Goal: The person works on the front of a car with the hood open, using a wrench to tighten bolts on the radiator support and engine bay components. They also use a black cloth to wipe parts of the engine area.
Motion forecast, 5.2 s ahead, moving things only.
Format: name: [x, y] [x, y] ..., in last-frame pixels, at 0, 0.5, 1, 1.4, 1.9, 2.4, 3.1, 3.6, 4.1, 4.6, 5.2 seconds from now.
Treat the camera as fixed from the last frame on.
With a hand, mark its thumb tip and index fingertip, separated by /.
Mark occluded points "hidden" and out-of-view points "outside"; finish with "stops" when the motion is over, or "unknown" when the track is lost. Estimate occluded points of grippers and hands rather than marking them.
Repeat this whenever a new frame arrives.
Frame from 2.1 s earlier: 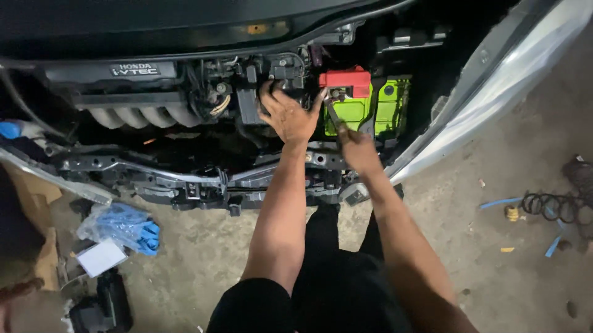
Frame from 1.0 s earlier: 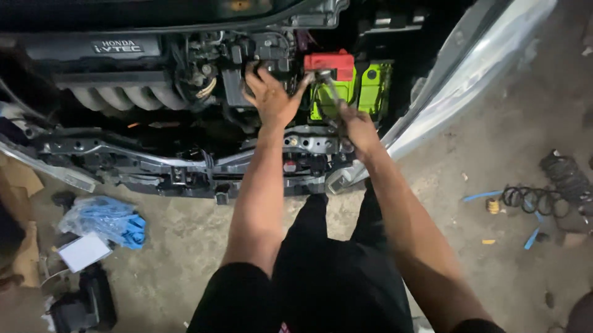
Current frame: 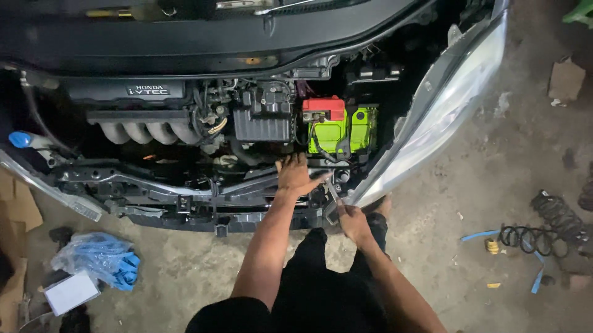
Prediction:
right hand: [337, 201]/[338, 209] [341, 201]/[340, 204] [338, 199]/[339, 203] [342, 196]/[344, 198] [341, 195]/[346, 196] [343, 204]/[343, 205] [339, 201]/[339, 203] [344, 193]/[346, 195] [332, 201]/[336, 204] [341, 198]/[344, 199] [336, 202]/[336, 208]

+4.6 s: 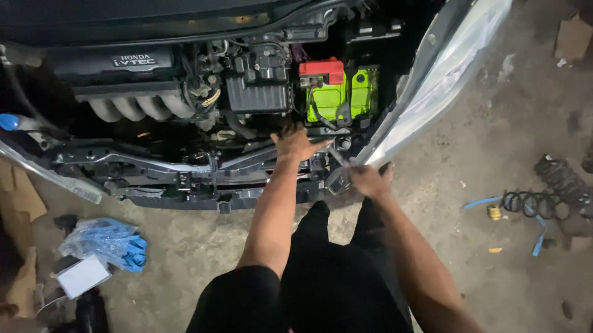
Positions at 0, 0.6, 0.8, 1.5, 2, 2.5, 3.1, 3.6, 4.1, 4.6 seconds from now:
silver ratchet wrench: [341, 160] [336, 162] [339, 157] [338, 160] [339, 143] [339, 151] [335, 151] stops
left hand: [334, 142]/[301, 127] [333, 140]/[303, 125] [333, 139]/[302, 123] [324, 141]/[303, 132] [328, 129]/[306, 136] stops
right hand: [344, 166]/[348, 168] [340, 171]/[339, 178] [348, 165]/[349, 172] [341, 166]/[341, 177] [350, 151]/[353, 162] [344, 157]/[347, 166] [339, 160]/[335, 172] [339, 160]/[339, 175] [335, 153]/[334, 169] [331, 158]/[330, 170]

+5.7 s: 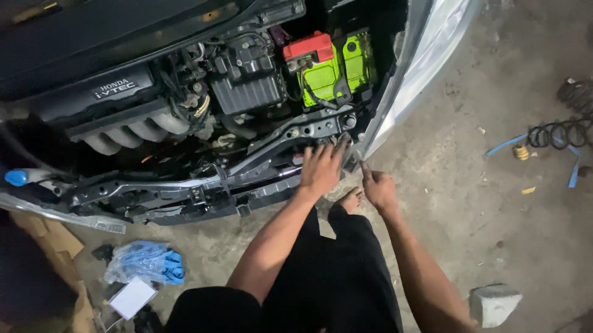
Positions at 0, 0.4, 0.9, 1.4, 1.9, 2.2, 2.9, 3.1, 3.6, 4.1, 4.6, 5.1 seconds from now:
silver ratchet wrench: [360, 160] [356, 159] [364, 151] [356, 156] [362, 157] [355, 160] [360, 157] [364, 156] [349, 143] [348, 142] [340, 143] [348, 141]
left hand: [340, 159]/[346, 141] [338, 162]/[351, 144] [348, 170]/[351, 154] [341, 161]/[351, 144] [347, 158]/[348, 157] [343, 161]/[354, 155] [348, 161]/[343, 149] [310, 154]/[305, 129] [319, 148]/[297, 118] [321, 144]/[301, 114] [315, 144]/[306, 135] [313, 145]/[305, 134]
right hand: [364, 168]/[362, 187] [354, 160]/[350, 182] [372, 152]/[371, 169] [356, 164]/[354, 178] [370, 184]/[371, 177] [358, 178]/[360, 180] [368, 164]/[365, 179] [375, 163]/[379, 169] [365, 148]/[365, 149] [361, 143]/[361, 141] [357, 143]/[354, 152] [356, 145]/[366, 150]

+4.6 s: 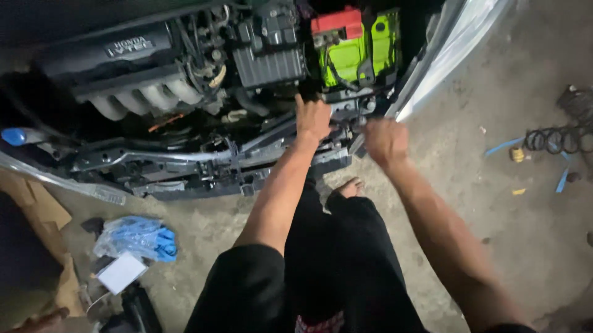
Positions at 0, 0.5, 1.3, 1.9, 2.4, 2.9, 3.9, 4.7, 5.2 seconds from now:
silver ratchet wrench: [357, 130] [364, 129] [361, 130] [360, 134] [361, 130] [361, 130] [361, 133] [369, 124] [372, 125]
left hand: [330, 128]/[321, 119] [329, 129]/[321, 118] [330, 128]/[320, 117] [336, 129]/[318, 100] [334, 128]/[319, 101] [331, 125]/[319, 112] [325, 116]/[316, 100] [345, 126]/[324, 105] [342, 124]/[325, 108]
right hand: [374, 131]/[370, 140] [371, 133]/[381, 139] [377, 130]/[383, 123] [374, 144]/[375, 150] [377, 139]/[377, 135] [378, 141]/[379, 150] [375, 146]/[373, 149] [387, 133]/[388, 132] [388, 128]/[390, 137]

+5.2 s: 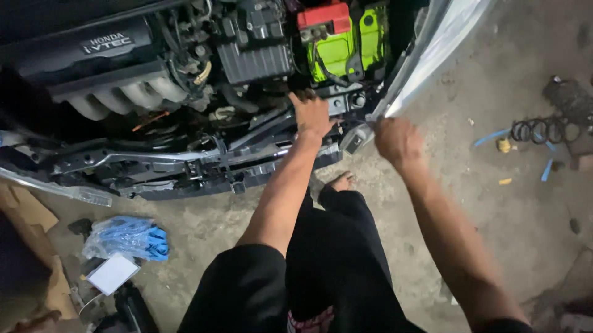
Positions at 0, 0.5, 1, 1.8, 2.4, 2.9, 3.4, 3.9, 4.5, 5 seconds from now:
silver ratchet wrench: [364, 123] [361, 125] [284, 163] [212, 180] [213, 181] [216, 181] [216, 180] [222, 176] [218, 179] [216, 180]
left hand: [334, 122]/[317, 106] [333, 121]/[317, 106] [213, 125]/[204, 123] [190, 169]/[171, 145] [196, 165]/[180, 140] [199, 162]/[182, 138] [199, 162]/[183, 139] [201, 162]/[186, 140] stops
right hand: [380, 127]/[383, 135] [378, 128]/[378, 133] [298, 168]/[303, 185] [218, 186]/[223, 191] [223, 196]/[229, 195] [221, 197]/[225, 199] [222, 196]/[227, 202] [235, 191]/[240, 194] [229, 199]/[237, 200] [220, 196]/[228, 202]

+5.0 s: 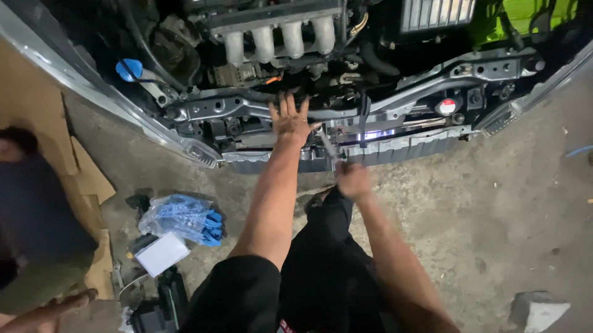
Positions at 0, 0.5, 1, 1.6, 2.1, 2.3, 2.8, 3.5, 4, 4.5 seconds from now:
right hand: [335, 166]/[337, 174] [342, 171]/[339, 172] [337, 165]/[338, 177] [342, 156]/[342, 175] [328, 171]/[329, 176] [341, 159]/[337, 169] [326, 168]/[323, 183] [323, 167]/[324, 173] [343, 165]/[341, 175] [321, 165]/[319, 176]

